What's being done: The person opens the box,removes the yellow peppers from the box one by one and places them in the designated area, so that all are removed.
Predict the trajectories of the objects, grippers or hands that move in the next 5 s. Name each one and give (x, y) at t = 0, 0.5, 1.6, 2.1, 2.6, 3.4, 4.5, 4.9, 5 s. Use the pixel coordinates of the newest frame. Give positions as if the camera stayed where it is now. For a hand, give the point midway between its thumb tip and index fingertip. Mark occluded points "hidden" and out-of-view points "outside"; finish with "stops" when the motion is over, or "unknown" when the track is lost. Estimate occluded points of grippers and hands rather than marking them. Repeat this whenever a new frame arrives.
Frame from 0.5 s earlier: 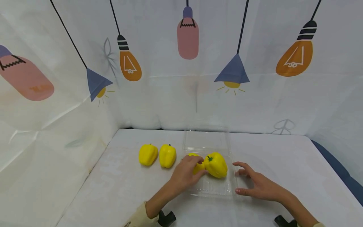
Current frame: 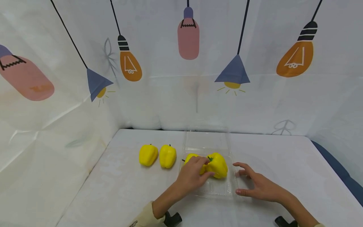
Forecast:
left hand: (214, 171) (216, 170) (220, 170) (220, 168) (221, 168) (223, 167) stops

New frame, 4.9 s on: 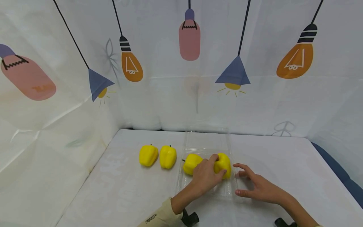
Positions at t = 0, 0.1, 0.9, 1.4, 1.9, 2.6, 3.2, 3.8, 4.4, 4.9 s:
yellow bell pepper: (221, 166) (221, 166) (223, 167) (223, 168) (223, 170) (221, 170) (219, 171) (215, 171) (206, 170) (196, 170)
left hand: (225, 167) (224, 167) (226, 168) (225, 169) (225, 170) (222, 170) (217, 169) (211, 168) (200, 167) (189, 166)

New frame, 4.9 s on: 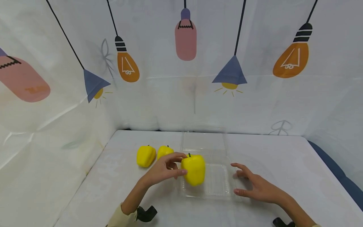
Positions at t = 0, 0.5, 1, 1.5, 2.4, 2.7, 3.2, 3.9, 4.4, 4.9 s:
yellow bell pepper: (193, 170) (185, 172) (179, 173) (173, 175) (166, 180) (164, 180) (164, 179) (163, 181) (163, 180) (159, 179)
left hand: (186, 166) (178, 168) (171, 169) (164, 170) (158, 175) (157, 175) (157, 174) (158, 176) (156, 175) (155, 172)

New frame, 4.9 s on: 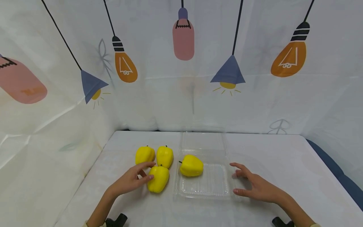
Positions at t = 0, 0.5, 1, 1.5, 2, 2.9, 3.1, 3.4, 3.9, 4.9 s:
left hand: (154, 173) (155, 168) (166, 166) (173, 163) (179, 161) (187, 163) (187, 163) (188, 164) (189, 165) (191, 167)

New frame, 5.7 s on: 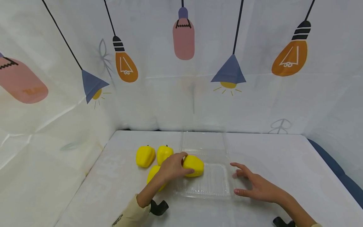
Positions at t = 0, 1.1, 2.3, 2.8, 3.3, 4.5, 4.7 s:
yellow bell pepper: (193, 166) (194, 166) (188, 165) (186, 169) (179, 167) (162, 165) (159, 164)
left hand: (192, 167) (192, 166) (185, 164) (182, 168) (174, 167) (156, 165) (153, 164)

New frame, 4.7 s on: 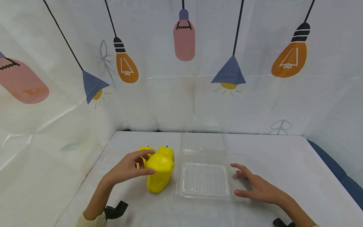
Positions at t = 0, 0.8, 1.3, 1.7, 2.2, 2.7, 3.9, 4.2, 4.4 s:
yellow bell pepper: (159, 165) (148, 167) (143, 169) (138, 171) (134, 175) (133, 179) (135, 181) stops
left hand: (154, 165) (140, 167) (135, 169) (130, 171) (127, 175) (127, 178) stops

